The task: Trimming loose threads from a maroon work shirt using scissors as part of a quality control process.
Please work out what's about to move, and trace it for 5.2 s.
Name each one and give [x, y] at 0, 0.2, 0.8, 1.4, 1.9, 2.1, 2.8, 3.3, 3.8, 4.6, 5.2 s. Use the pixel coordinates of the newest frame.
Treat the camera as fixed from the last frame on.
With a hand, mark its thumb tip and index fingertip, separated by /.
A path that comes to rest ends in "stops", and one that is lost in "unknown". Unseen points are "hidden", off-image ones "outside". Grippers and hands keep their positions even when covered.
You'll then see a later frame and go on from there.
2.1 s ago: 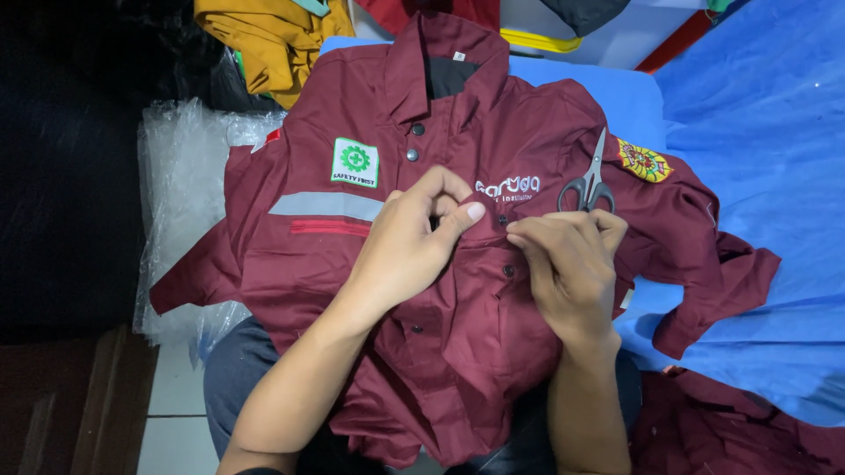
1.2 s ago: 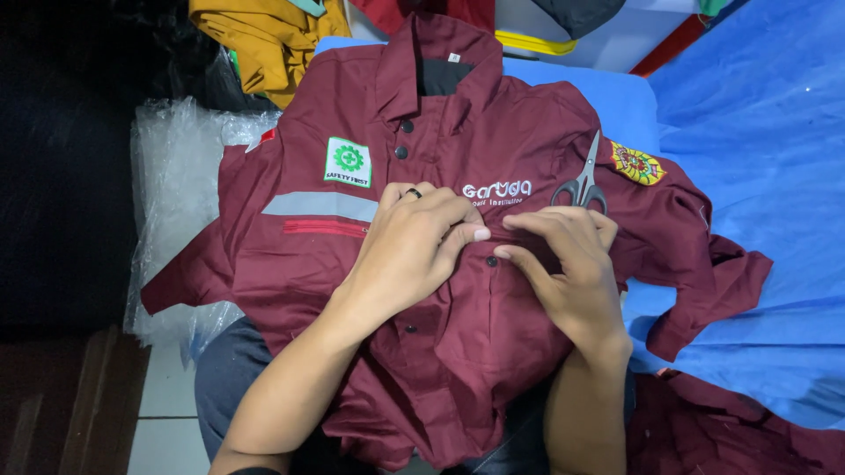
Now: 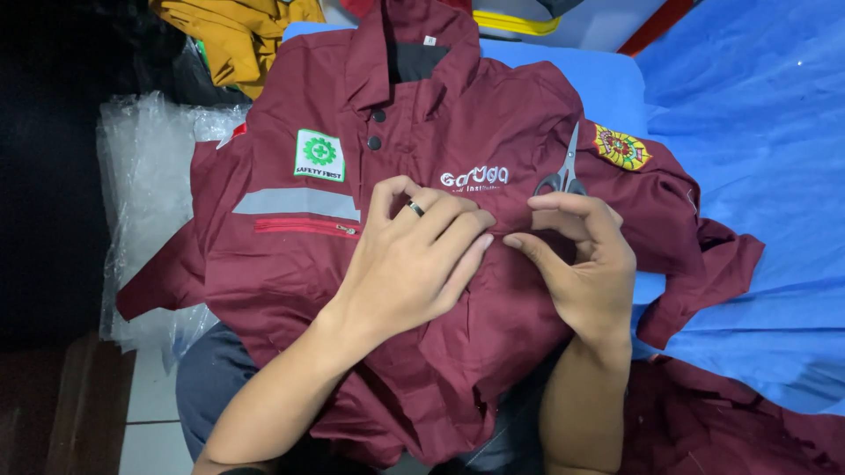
small black-handled scissors: [566, 172] [566, 172] [566, 172] [566, 172] [566, 172] [566, 172] [566, 172] [566, 172] [566, 172] [566, 172] [572, 191]
left hand: [486, 232]/[486, 220] [488, 230]/[484, 226] [496, 218]/[489, 225] [505, 230]/[495, 231] [503, 231]/[501, 229] [501, 234]/[495, 223] [501, 232]/[495, 243] [501, 221]/[498, 237] [506, 243]/[501, 229] [498, 243]/[496, 237] [497, 244]/[492, 242]
right hand: [506, 240]/[538, 203] [514, 235]/[549, 202] [523, 236]/[547, 210] [508, 244]/[512, 225] [531, 229]/[533, 237] [536, 223]/[536, 231] [514, 249]/[524, 244] [516, 241]/[527, 237] [519, 235]/[528, 232] [512, 233]/[517, 234] [567, 224]/[585, 210]

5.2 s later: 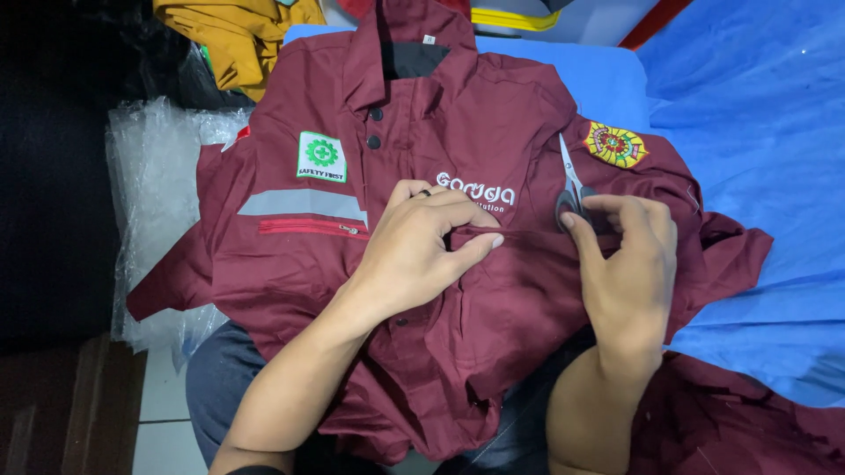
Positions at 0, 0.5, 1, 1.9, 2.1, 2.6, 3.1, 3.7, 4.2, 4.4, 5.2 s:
small black-handled scissors: [573, 185] [585, 186] [564, 261] [561, 264] [561, 265] [559, 265] [555, 266] [586, 257] [549, 257] [551, 258] [536, 260]
left hand: [498, 239]/[493, 237] [495, 243]/[494, 240] [496, 241]/[498, 240] [497, 245]/[498, 239] [505, 235]/[503, 241] [508, 229]/[510, 236] [466, 229]/[506, 235] [397, 164]/[395, 175] [481, 221]/[499, 216] [477, 216]/[492, 214] [482, 217]/[479, 223]
right hand: [570, 218]/[588, 204] [594, 222]/[606, 199] [582, 301]/[608, 281] [584, 303]/[607, 288] [584, 304]/[607, 289] [579, 306]/[602, 297] [573, 303]/[599, 298] [598, 302]/[624, 291] [569, 299]/[597, 296] [569, 300]/[597, 295] [556, 305]/[592, 302]

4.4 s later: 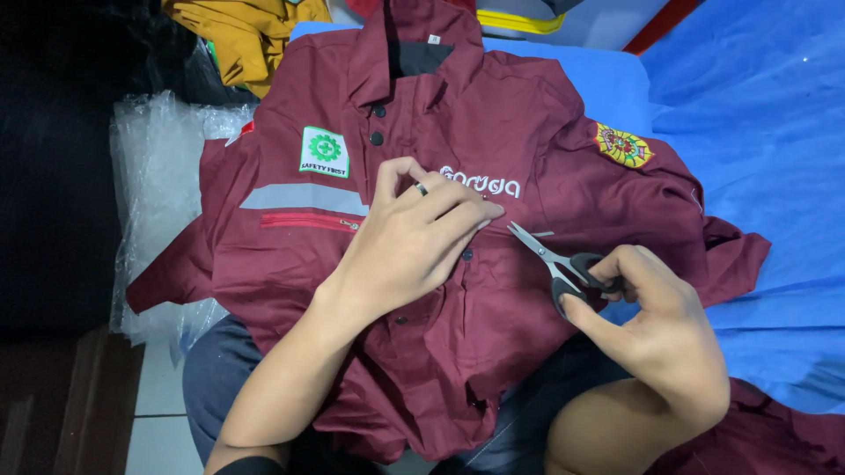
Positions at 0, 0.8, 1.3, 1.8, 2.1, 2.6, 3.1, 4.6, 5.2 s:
small black-handled scissors: [552, 259] [538, 260] [570, 247] [564, 220] [558, 247] [558, 248] [558, 255] [551, 257] [560, 250]
left hand: [480, 214]/[494, 213] [485, 215]/[482, 222] [475, 206]/[486, 209] [505, 203]/[513, 210] [485, 213]/[495, 212] [494, 214]/[499, 223] [496, 222]/[496, 224] [499, 221]/[505, 224] [492, 192]/[501, 202]
right hand: [569, 302]/[597, 297] [556, 306]/[591, 303] [587, 286]/[613, 269] [588, 253]/[591, 218] [588, 283]/[599, 255] [590, 283]/[622, 258] [593, 291]/[623, 265] [579, 294]/[615, 276] [584, 283]/[623, 274]

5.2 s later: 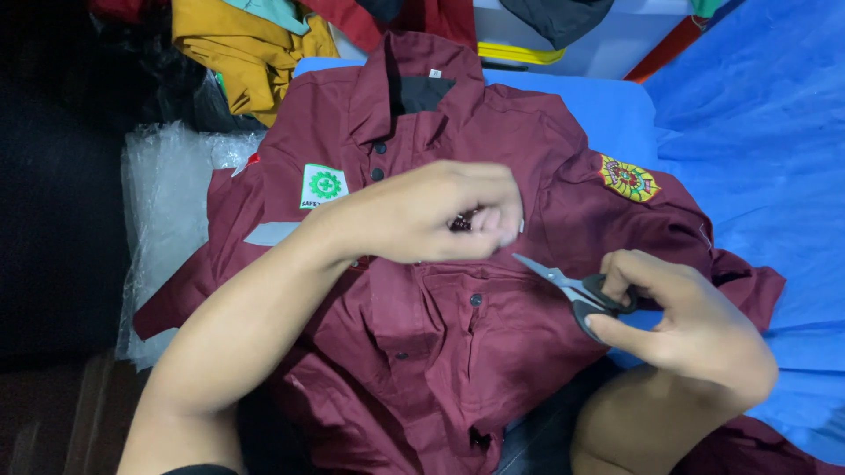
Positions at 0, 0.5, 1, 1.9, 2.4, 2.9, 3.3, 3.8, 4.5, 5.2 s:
small black-handled scissors: [564, 284] [561, 292] [559, 292] [543, 294] [542, 295] [548, 292] [542, 293] [541, 292] [553, 296] [551, 277]
left hand: [492, 234]/[501, 244] [465, 280]/[475, 271] [467, 260]/[470, 270] [464, 250]/[465, 261] [451, 239]/[460, 255] [464, 275]/[466, 264] [465, 250]/[456, 258] [459, 261]/[490, 268] [497, 230]/[458, 227] [477, 236]/[494, 248]
right hand: [589, 318]/[629, 311] [585, 331]/[630, 315] [588, 334]/[628, 314] [570, 335]/[614, 320] [568, 338]/[611, 322] [572, 333]/[616, 321] [568, 336]/[609, 321] [567, 334]/[613, 320] [581, 337]/[619, 326] [578, 319]/[616, 309]

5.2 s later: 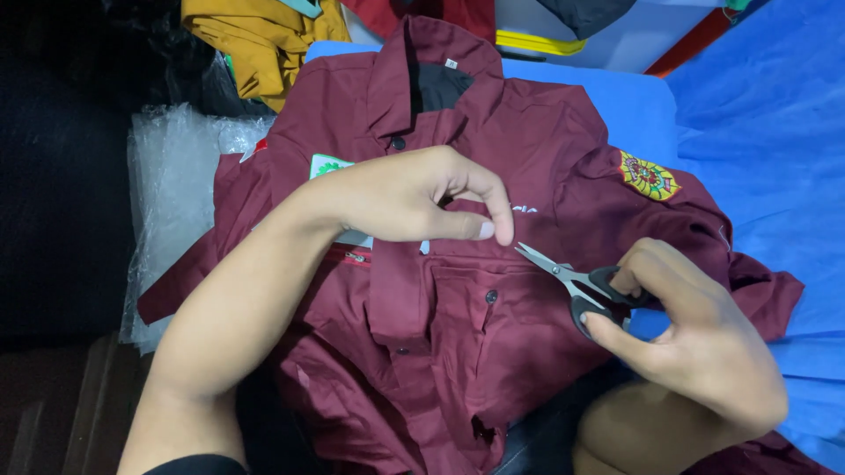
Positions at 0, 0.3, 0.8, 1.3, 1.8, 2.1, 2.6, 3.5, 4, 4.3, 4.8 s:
small black-handled scissors: [564, 274] [565, 280] [559, 295] [556, 306] [557, 305] [567, 304] [561, 292] [569, 291] [568, 290] stops
left hand: [492, 231]/[509, 243] [486, 265]/[506, 255] [485, 262]/[507, 247] [485, 284]/[513, 265] [503, 261]/[508, 261] [505, 253]/[506, 256] [489, 233]/[500, 249] [499, 251]/[507, 258] [494, 246]/[487, 258] [491, 248]/[495, 255] [487, 244]/[500, 247]
right hand: [589, 318]/[630, 310] [591, 323]/[631, 314] [582, 335]/[622, 326] [580, 345]/[620, 336] [583, 346]/[623, 337] [589, 351]/[632, 338] [585, 341]/[628, 328] [591, 338]/[636, 328] [592, 339]/[638, 329] [589, 338]/[633, 327] [586, 333]/[636, 324]

